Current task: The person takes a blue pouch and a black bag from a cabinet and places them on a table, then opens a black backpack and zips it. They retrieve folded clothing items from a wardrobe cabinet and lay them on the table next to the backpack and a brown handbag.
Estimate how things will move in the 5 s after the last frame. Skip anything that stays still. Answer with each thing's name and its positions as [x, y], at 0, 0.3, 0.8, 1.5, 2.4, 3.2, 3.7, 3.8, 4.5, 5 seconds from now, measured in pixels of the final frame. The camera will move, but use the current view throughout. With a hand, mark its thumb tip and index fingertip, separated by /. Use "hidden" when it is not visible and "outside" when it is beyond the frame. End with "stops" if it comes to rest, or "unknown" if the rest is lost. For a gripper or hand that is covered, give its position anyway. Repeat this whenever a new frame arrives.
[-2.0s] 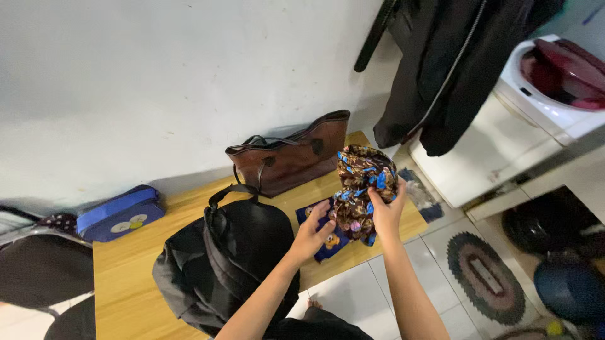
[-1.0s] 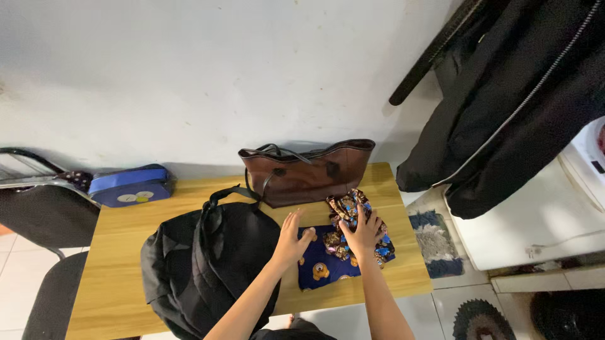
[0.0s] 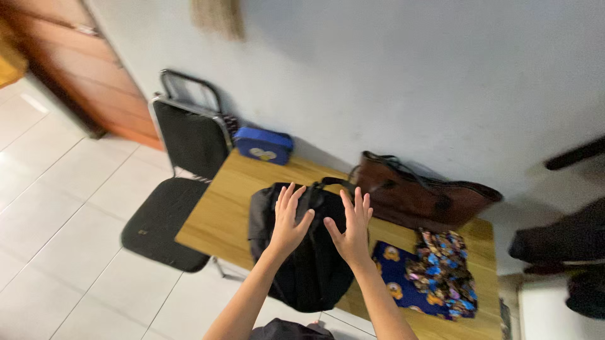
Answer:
left hand: [312, 212]/[303, 187] [234, 225]/[223, 201] [101, 268]/[78, 249] outside outside outside outside unknown
right hand: [323, 218]/[340, 191] [243, 229]/[261, 196] [110, 268]/[121, 226] outside outside outside outside unknown

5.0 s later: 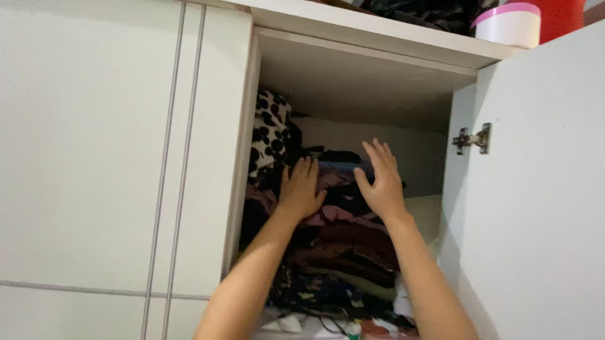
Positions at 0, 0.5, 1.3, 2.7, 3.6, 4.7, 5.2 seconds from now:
black and white striped sweater: [333, 156] [314, 161] [316, 154] [323, 165] [390, 194] [231, 284] outside
left hand: [323, 192]/[314, 159] [321, 198]/[319, 178] [322, 204]/[322, 179] [320, 204]/[320, 185] [345, 160]/[318, 160] [179, 218]/[101, 168] outside
right hand: [356, 169]/[365, 143] [320, 180]/[324, 154] [337, 149]/[332, 137] [362, 154]/[350, 142] [421, 165]/[424, 155] [299, 268]/[297, 248] outside

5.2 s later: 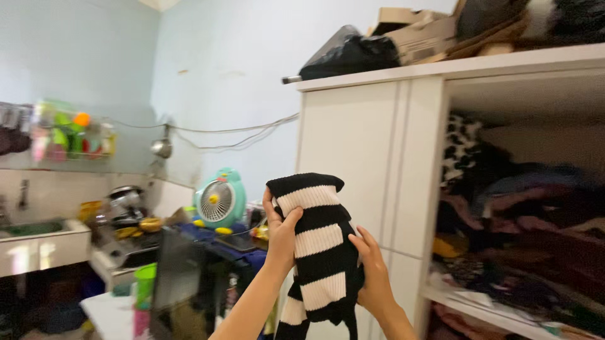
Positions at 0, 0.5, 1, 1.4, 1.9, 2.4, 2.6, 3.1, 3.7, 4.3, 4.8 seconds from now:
black and white striped sweater: [317, 250] [210, 290] [136, 336] [127, 339] [112, 339] outside outside outside outside outside outside
left hand: [300, 210]/[272, 184] [192, 253]/[168, 227] [121, 298]/[92, 275] [111, 310]/[84, 291] [81, 318]/[48, 316] outside outside outside outside outside outside
right hand: [338, 276]/[351, 236] outside/[234, 275] [174, 303]/[188, 276] [167, 297]/[145, 302] [129, 311]/[119, 300] [64, 321]/[60, 310] [29, 326]/[28, 315] outside outside outside outside

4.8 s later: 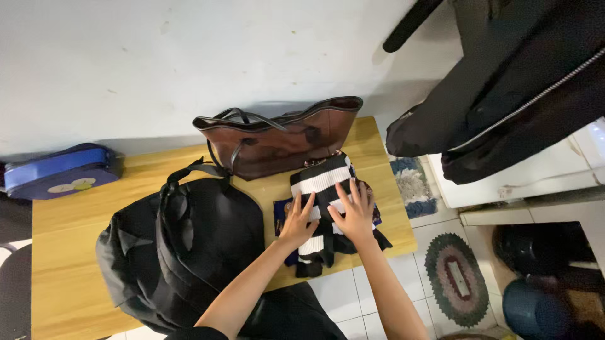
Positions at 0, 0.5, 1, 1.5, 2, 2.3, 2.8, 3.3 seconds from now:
black and white striped sweater: [327, 211] [328, 211] [322, 224] [322, 224] [322, 224] [322, 224] hidden hidden
left hand: [317, 223]/[313, 192] [316, 226]/[305, 198] [303, 243]/[286, 219] [243, 301]/[213, 286] outside outside outside outside
right hand: [332, 206]/[339, 185] [332, 209]/[341, 186] [307, 235]/[310, 207] [247, 309]/[240, 270] outside outside outside outside

